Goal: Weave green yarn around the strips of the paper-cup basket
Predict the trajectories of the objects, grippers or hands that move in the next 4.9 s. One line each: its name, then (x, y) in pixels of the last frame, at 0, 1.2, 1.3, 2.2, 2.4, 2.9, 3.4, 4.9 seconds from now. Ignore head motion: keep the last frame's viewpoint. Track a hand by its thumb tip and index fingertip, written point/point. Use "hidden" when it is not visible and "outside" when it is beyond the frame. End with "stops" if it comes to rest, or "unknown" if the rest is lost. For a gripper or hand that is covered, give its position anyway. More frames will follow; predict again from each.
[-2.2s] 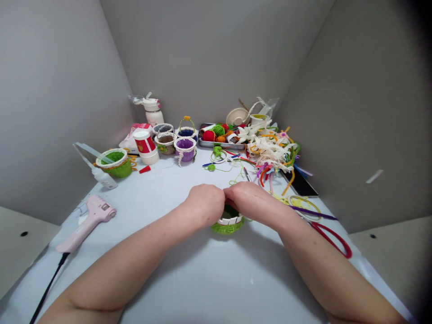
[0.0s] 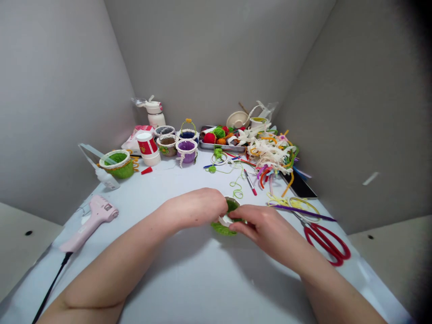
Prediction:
green yarn strand: hidden hidden hidden hidden hidden (251, 214) (245, 213) (244, 202)
left hand: (215, 216)/(210, 225) (220, 197)/(218, 203) (221, 198)/(219, 202) (222, 201)/(220, 207) (222, 201)/(219, 207) (229, 200)/(223, 199) (230, 200)/(235, 203) (233, 200)/(239, 201)
right hand: (232, 222)/(229, 223) (234, 203)/(240, 205) (230, 202)/(237, 200) (234, 199)/(233, 205) (232, 201)/(233, 206) (247, 197)/(234, 193) (245, 217)/(235, 208) (242, 200)/(239, 205)

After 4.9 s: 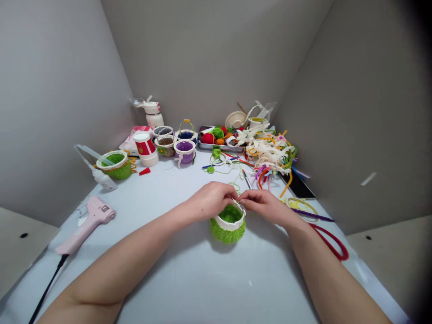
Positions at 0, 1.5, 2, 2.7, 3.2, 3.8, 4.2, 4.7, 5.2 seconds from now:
green yarn paper-cup basket: (228, 224) (232, 208) (227, 218) (227, 219) (228, 221) (230, 218) stops
green yarn strand: (242, 203) (249, 204) (242, 204) (239, 202) (242, 204) (246, 206) (249, 203) (249, 209) (249, 211)
left hand: (230, 201)/(237, 202) (234, 190)/(238, 198) (236, 200)/(235, 204) (232, 198)/(229, 202) (226, 197)/(228, 202) (232, 196)/(230, 201) (233, 198)/(230, 203) (230, 198)/(228, 202) (233, 200)/(235, 202)
right hand: (240, 201)/(237, 206) (250, 203)/(249, 207) (245, 203)/(242, 207) (239, 200)/(240, 208) (240, 204)/(238, 209) (255, 208)/(246, 212) (252, 201)/(248, 205) (246, 206)/(246, 211) (244, 207)/(244, 212)

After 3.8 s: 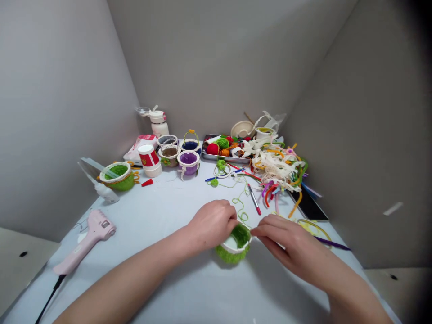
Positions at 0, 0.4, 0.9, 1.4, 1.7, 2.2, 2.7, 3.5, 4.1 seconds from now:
green yarn paper-cup basket: (234, 245) (235, 245) (235, 244) (234, 245) (234, 246) (236, 248) (238, 252) (237, 260) (236, 253)
left hand: (236, 219)/(234, 224) (237, 221)/(235, 226) (235, 221)/(232, 225) (238, 223)/(240, 226) (235, 224)/(236, 227) (246, 226)/(246, 228) (243, 225)/(242, 228) (241, 231)/(235, 234) (238, 226)/(232, 229)
right hand: (262, 238)/(252, 241) (258, 227)/(254, 230) (252, 230)/(251, 235) (249, 231)/(249, 237) (249, 232)/(250, 238) (253, 233)/(252, 237) (252, 229)/(250, 236) stops

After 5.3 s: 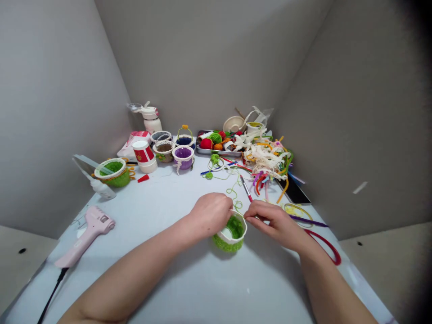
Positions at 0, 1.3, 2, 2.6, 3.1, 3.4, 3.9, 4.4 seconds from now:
green yarn paper-cup basket: (230, 233) (224, 231) (225, 230) (226, 231) (225, 223) stops
green yarn strand: (246, 220) hidden hidden hidden hidden (240, 211) (243, 212) (244, 213)
left hand: (232, 211)/(226, 215) (229, 214)/(232, 213) (225, 208)/(222, 213) (225, 205)/(222, 210) (225, 202)/(221, 205) stops
right hand: (248, 219)/(246, 223) (237, 214)/(233, 220) (235, 207)/(238, 213) (234, 209)/(239, 216) (238, 209)/(239, 215) (242, 208)/(242, 213) (237, 204)/(235, 207) (236, 208)/(237, 212)

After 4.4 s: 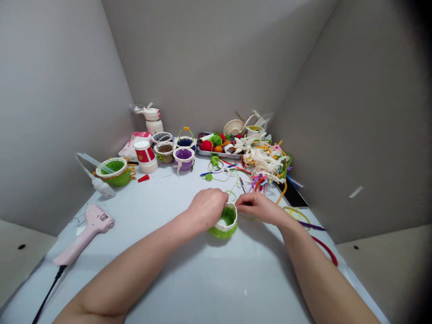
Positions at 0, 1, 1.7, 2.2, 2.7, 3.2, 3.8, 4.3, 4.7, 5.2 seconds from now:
green yarn paper-cup basket: (223, 222) (226, 226) (226, 227) (229, 232) stops
green yarn strand: (243, 214) (243, 216) (243, 216) hidden hidden hidden (252, 222) (252, 222) (249, 222) (247, 221)
left hand: (224, 203)/(221, 207) (221, 207)/(229, 205) (228, 207)/(229, 210) (229, 208)/(230, 210) (223, 205)/(226, 209) (228, 206)/(228, 209) (230, 209)/(230, 211) stops
right hand: (235, 209)/(236, 214) (239, 210)/(239, 214) (238, 210)/(237, 214) (240, 214)/(239, 217) (236, 209)/(234, 212) (238, 216)/(241, 222) (244, 212)/(245, 218) (244, 212)/(245, 217) (243, 215)/(244, 219) (242, 216)/(243, 221)

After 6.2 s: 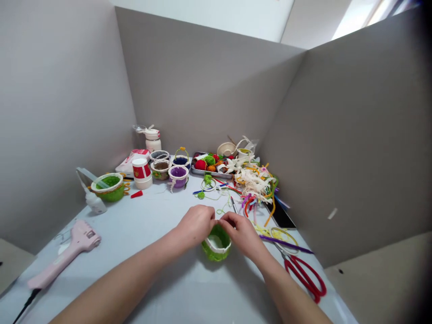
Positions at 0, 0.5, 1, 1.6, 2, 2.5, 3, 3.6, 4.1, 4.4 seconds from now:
green yarn paper-cup basket: (217, 244) (217, 242) (217, 236) (224, 222) (226, 222) (228, 231) (226, 219) (226, 220) (223, 214) (223, 217)
left hand: (214, 221)/(212, 223) (217, 220)/(214, 222) (218, 214)/(214, 214) (214, 229)/(222, 203) (225, 246)/(227, 206) (219, 254)/(228, 219) (226, 241)/(225, 207) (227, 236)/(223, 207) (229, 231)/(218, 204) (230, 234)/(219, 209)

